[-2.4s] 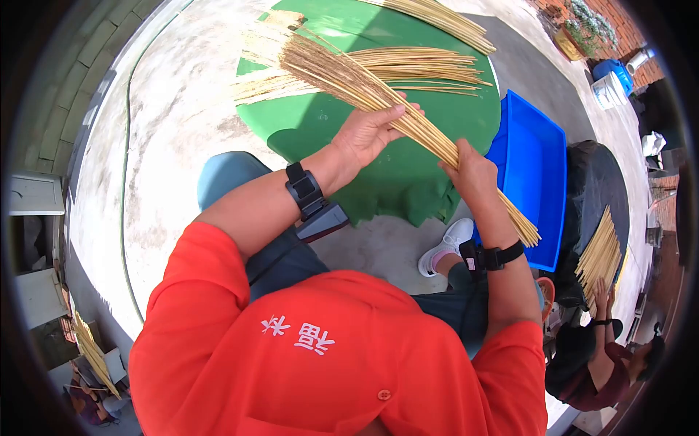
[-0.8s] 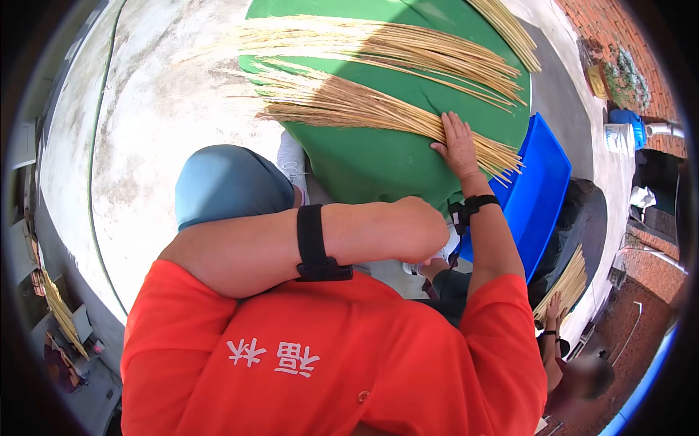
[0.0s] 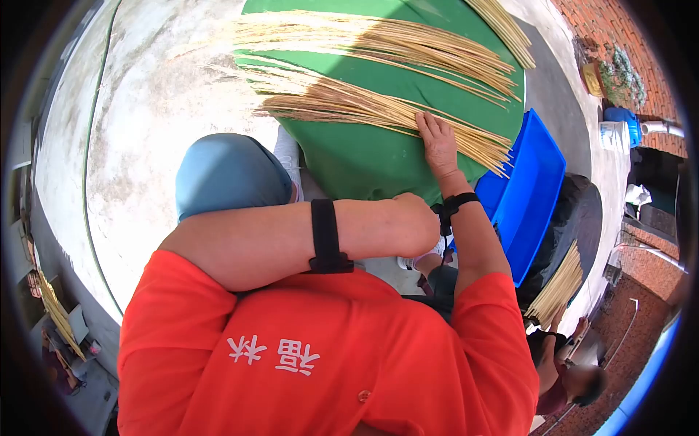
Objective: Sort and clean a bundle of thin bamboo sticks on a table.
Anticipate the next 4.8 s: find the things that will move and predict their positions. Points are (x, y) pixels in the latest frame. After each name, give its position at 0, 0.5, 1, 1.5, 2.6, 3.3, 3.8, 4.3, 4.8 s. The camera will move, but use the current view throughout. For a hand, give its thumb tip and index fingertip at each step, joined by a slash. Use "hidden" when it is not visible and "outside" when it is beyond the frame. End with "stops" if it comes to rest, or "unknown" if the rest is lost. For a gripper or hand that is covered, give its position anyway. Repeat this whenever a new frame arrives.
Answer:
bundle of thin bamboo sticks: (382, 110) (382, 113) (378, 113) (380, 116) (374, 120) (366, 118) stops
left hand: (408, 239)/(405, 235) (404, 237)/(402, 235) (394, 244)/(398, 238) (388, 247)/(398, 237) (382, 247)/(393, 239) (379, 242)/(391, 230) (375, 242)/(388, 232) (384, 241)/(392, 228) unknown
right hand: (426, 131)/(419, 111) (423, 138)/(416, 120) (411, 144)/(416, 121) (419, 151)/(413, 135) (425, 156)/(422, 150) (395, 71)/(391, 55) (395, 47)/(391, 42) (407, 52)/(408, 49) (406, 66)/(407, 49)

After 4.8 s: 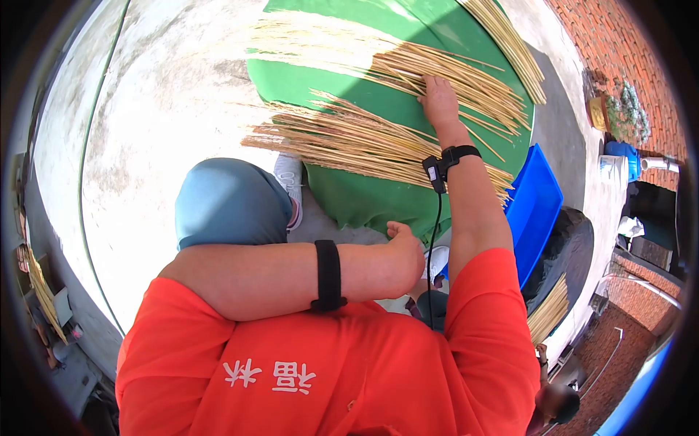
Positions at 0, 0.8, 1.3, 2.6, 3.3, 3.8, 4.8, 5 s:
right hand: (421, 94)/(424, 77) (422, 102)/(421, 92) (430, 103)/(432, 89) (431, 87)/(428, 78) (424, 88)/(425, 78) (432, 79)/(439, 70) (435, 98)/(441, 91) (422, 98)/(424, 87)

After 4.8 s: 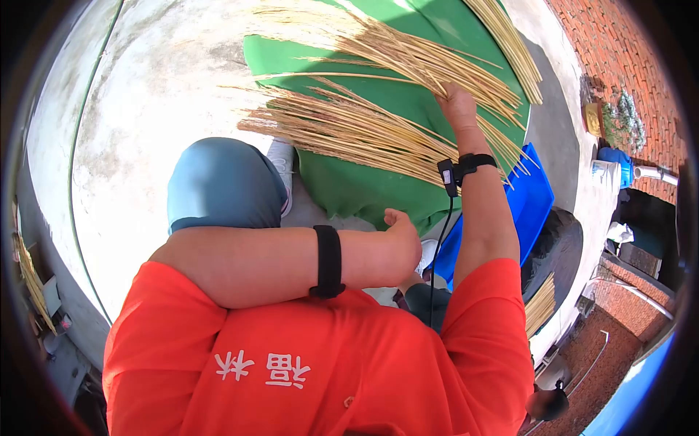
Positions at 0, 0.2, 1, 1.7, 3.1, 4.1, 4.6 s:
bundle of thin bamboo sticks: (369, 132) (369, 132) (369, 132) (369, 132) (369, 128) (399, 140) (399, 140)
loose pile of thin bamboo sticks: (391, 50) (389, 52) (387, 52) (393, 47) (414, 55) stops
left hand: (362, 264)/(380, 250) (370, 263)/(381, 250) (352, 273)/(395, 255) (353, 273)/(384, 252) (361, 267)/(381, 254) (393, 239)/(398, 226) (468, 163)/(489, 121)
right hand: (431, 91)/(438, 84) (418, 90)/(421, 80) (428, 81)/(430, 70) (438, 82)/(447, 74) (411, 132)/(415, 114) (521, 194)/(529, 179) (521, 267)/(537, 251)

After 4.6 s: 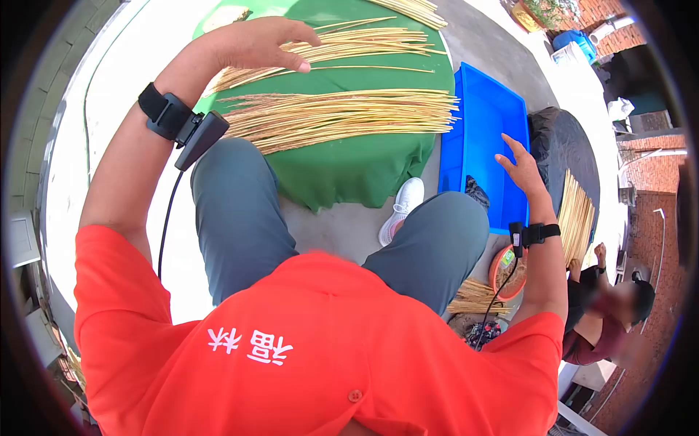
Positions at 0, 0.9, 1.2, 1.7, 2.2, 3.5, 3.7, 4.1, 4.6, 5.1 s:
bundle of thin bamboo sticks: (333, 116) (339, 103) (336, 99) (332, 98) (315, 102) stops
loose pile of thin bamboo sticks: (333, 46) (333, 46) (333, 46) (333, 46) (333, 46) (317, 56) (315, 56) (318, 57) (313, 50) (302, 50)
left hand: (307, 74)/(317, 44) (291, 116)/(310, 86) (286, 103)/(310, 79) (272, 103)/(290, 80) (293, 115)/(292, 77) (244, 52)/(240, 54) (257, 45)/(251, 47) (275, 65)/(280, 40) (262, 63)/(265, 51) (259, 65)/(264, 52)

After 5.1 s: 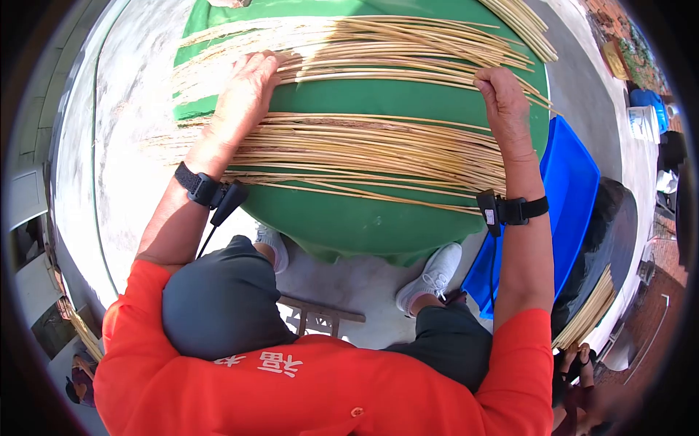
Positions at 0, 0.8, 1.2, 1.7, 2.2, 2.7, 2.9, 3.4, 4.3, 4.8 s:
bundle of thin bamboo sticks: (344, 150) (344, 150) (344, 150) (344, 150) (344, 150) (344, 150) (344, 150) (344, 150) (361, 149) (359, 148)
left hand: (271, 76)/(281, 54) (356, 186)/(366, 132) (356, 188)/(366, 135) (356, 184)/(362, 134) (356, 187)/(363, 136) (357, 185)/(363, 135) (357, 185)/(363, 135) (357, 182)/(364, 133) (351, 184)/(367, 145) (352, 183)/(368, 147)
right hand: (475, 80)/(480, 75) (453, 124)/(458, 118) (470, 106)/(472, 99) (454, 120)/(454, 112) (454, 75)/(454, 68) (454, 72)/(457, 70) (455, 78)/(457, 77) (457, 121)/(459, 117) (421, 141)/(424, 136) (422, 140)/(424, 140)

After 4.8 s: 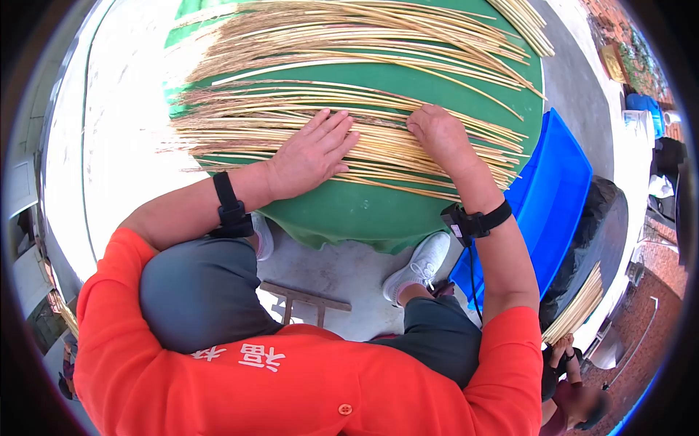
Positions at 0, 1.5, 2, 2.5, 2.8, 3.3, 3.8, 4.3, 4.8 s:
bundle of thin bamboo sticks: (347, 131) (330, 159) (335, 167) (332, 152) (332, 152) (331, 154) (342, 156) (337, 160) (348, 163)
left hand: (339, 166)/(356, 129) (339, 187)/(365, 167) (342, 195)/(368, 176) (343, 175)/(365, 155) (342, 180)/(365, 161) (336, 179)/(361, 162) (338, 171)/(364, 149) (338, 192)/(362, 175) (338, 196)/(368, 180)
right hand: (413, 125)/(415, 125) (392, 123)/(393, 114) (388, 129)/(390, 118) (402, 112)/(404, 105) (395, 114)/(393, 109) (397, 114)/(396, 110) (426, 73)/(425, 65) (430, 57)/(432, 43) (409, 201)/(409, 160)

